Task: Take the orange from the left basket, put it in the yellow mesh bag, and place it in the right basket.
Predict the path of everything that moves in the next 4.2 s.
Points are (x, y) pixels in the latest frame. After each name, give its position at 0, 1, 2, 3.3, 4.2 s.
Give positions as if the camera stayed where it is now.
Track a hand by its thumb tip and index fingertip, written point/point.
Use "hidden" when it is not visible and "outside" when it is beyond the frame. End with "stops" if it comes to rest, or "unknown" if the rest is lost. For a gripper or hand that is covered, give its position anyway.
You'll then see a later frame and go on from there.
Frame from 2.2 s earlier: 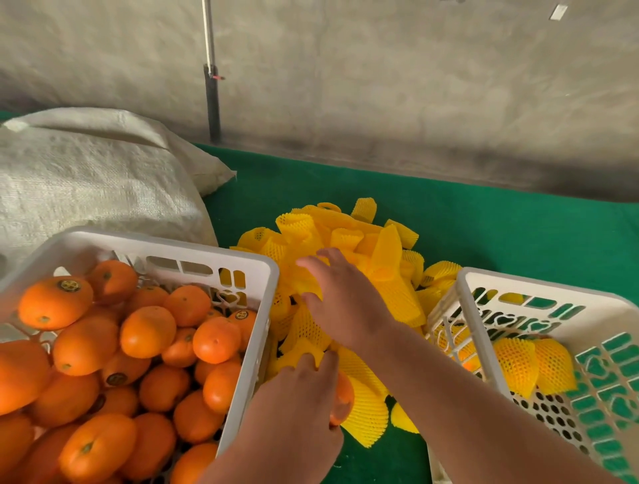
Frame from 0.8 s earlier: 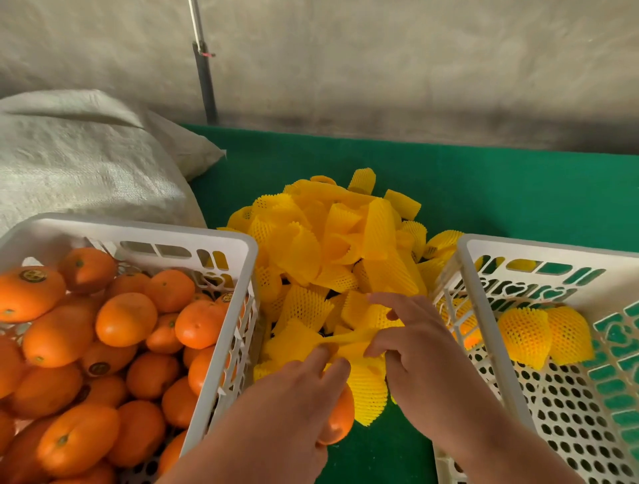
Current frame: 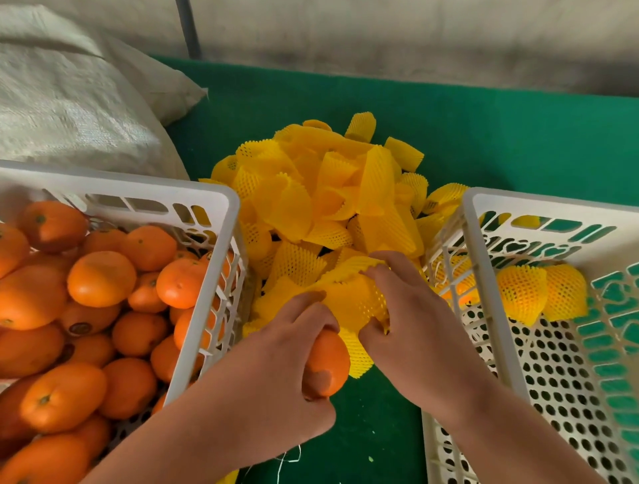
orange: (324, 363) (322, 317) (331, 296) (294, 286) (284, 277)
yellow mesh sleeve: (351, 294) (339, 265) (337, 252) (304, 250) (289, 265)
left hand: (343, 407)/(350, 328) (352, 352)/(340, 279) (354, 340)/(314, 264) (346, 317)/(260, 269) (316, 314)/(277, 260)
right hand: (367, 319)/(357, 280) (326, 335)/(342, 269) (333, 329)/(340, 266) (312, 340)/(313, 300) (301, 353)/(291, 310)

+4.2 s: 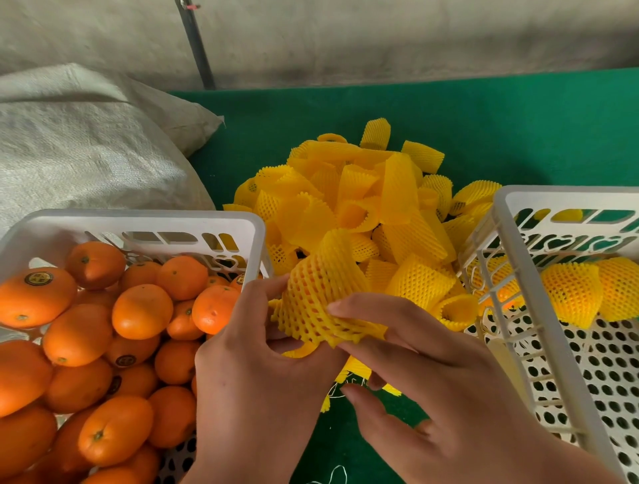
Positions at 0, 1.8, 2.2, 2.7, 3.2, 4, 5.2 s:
orange: (318, 304) (391, 323) (380, 320) (383, 317) (392, 313) (380, 323) (480, 327)
yellow mesh sleeve: (321, 291) (402, 308) (385, 308) (384, 307) (391, 308) (379, 319) (476, 330)
left hand: (354, 341)/(309, 286) (379, 338)/(366, 265) (328, 320)/(347, 287) (335, 326)/(342, 286) (344, 341)/(351, 301) (392, 361)/(372, 294) (430, 439)/(383, 290)
right hand: (343, 384)/(328, 340) (417, 324)/(371, 273) (359, 391)/(386, 243) (364, 359)/(381, 267) (371, 351)/(391, 264) (349, 374)/(362, 268) (459, 333)/(487, 242)

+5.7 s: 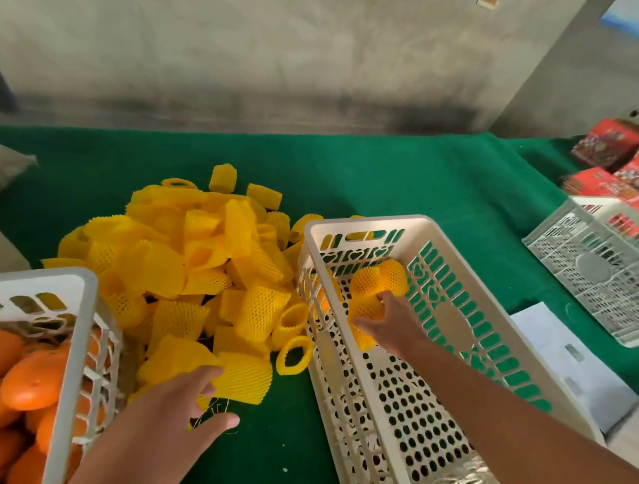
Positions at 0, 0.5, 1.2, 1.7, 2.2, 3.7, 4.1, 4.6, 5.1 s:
orange: (365, 314) (352, 304) (351, 298) stops
yellow mesh sleeve: (364, 316) (351, 305) (351, 298) stops
orange: (34, 380) (34, 380) (34, 380) (34, 380) (34, 380) (155, 328) (179, 365) (181, 400) (210, 414)
left hand: (243, 400)/(231, 340) (239, 396)/(227, 350) (240, 396)/(230, 349) (232, 398)/(223, 362) (199, 356)/(204, 332) (104, 333)/(147, 315) (153, 345)/(191, 332) (182, 371)/(176, 371) (240, 425)/(222, 385)
right hand: (352, 318)/(374, 296) (339, 307)/(356, 285) (347, 309)/(366, 272) (312, 343)/(330, 324) (326, 356)/(337, 341) (314, 354)/(332, 343) (312, 356)/(338, 338) (313, 359)/(341, 339) (316, 355)/(343, 326)

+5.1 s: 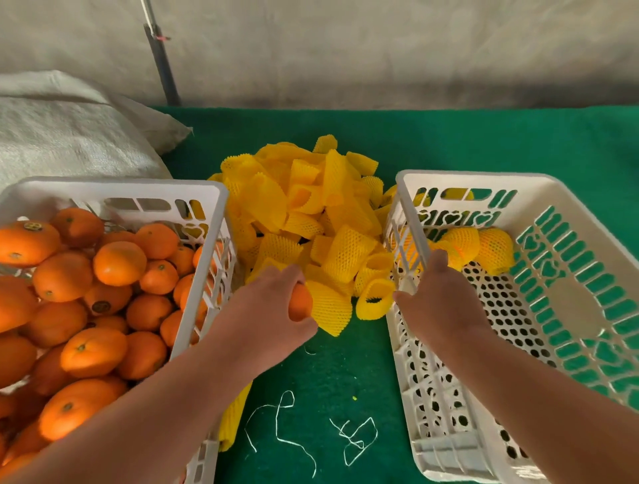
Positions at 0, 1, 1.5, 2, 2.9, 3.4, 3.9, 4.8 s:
orange: (299, 301) hidden hidden hidden (318, 312) (295, 295) (275, 281) (268, 256)
yellow mesh sleeve: (375, 299) (375, 299) (375, 299) (366, 284) (346, 254) (300, 241) (314, 256) (306, 280)
left hand: (322, 320)/(309, 283) (289, 354)/(283, 322) (297, 350)/(290, 317) (300, 347)/(291, 315) (341, 332)/(339, 267) unknown
right hand: (397, 289)/(429, 266) (398, 291)/(428, 269) (374, 290)/(385, 255) (346, 316)/(353, 307) (359, 199)/(362, 231) (307, 249)/(294, 245) (321, 258)/(309, 250) (312, 291)/(277, 273)

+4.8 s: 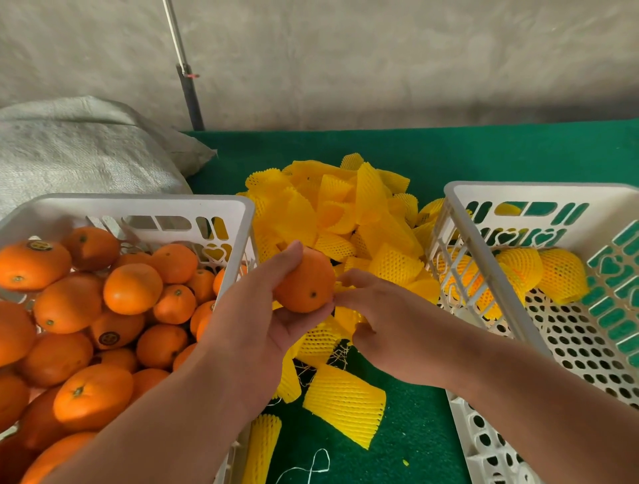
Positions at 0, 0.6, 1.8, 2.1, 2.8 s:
orange: (305, 280) (323, 291) (302, 263) (331, 268) (378, 251)
yellow mesh sleeve: (344, 309) (339, 261) (325, 250) (343, 260) (380, 248)
left hand: (299, 249)/(290, 253) (342, 311)/(321, 261) (334, 272)/(313, 246) (347, 286)/(326, 237) (330, 273)/(339, 243)
right hand: (355, 324)/(312, 300) (343, 302)/(332, 241) (353, 271)/(355, 206) (315, 294)/(370, 186) (352, 271)/(399, 197)

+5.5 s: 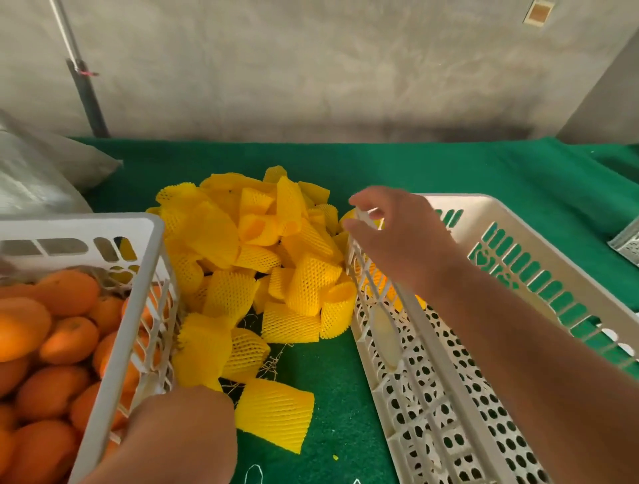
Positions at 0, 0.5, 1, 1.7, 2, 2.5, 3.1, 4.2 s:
yellow mesh sleeve: (313, 283) (306, 295) (295, 314) (246, 295) (243, 297) (259, 288) (254, 295) (261, 285)

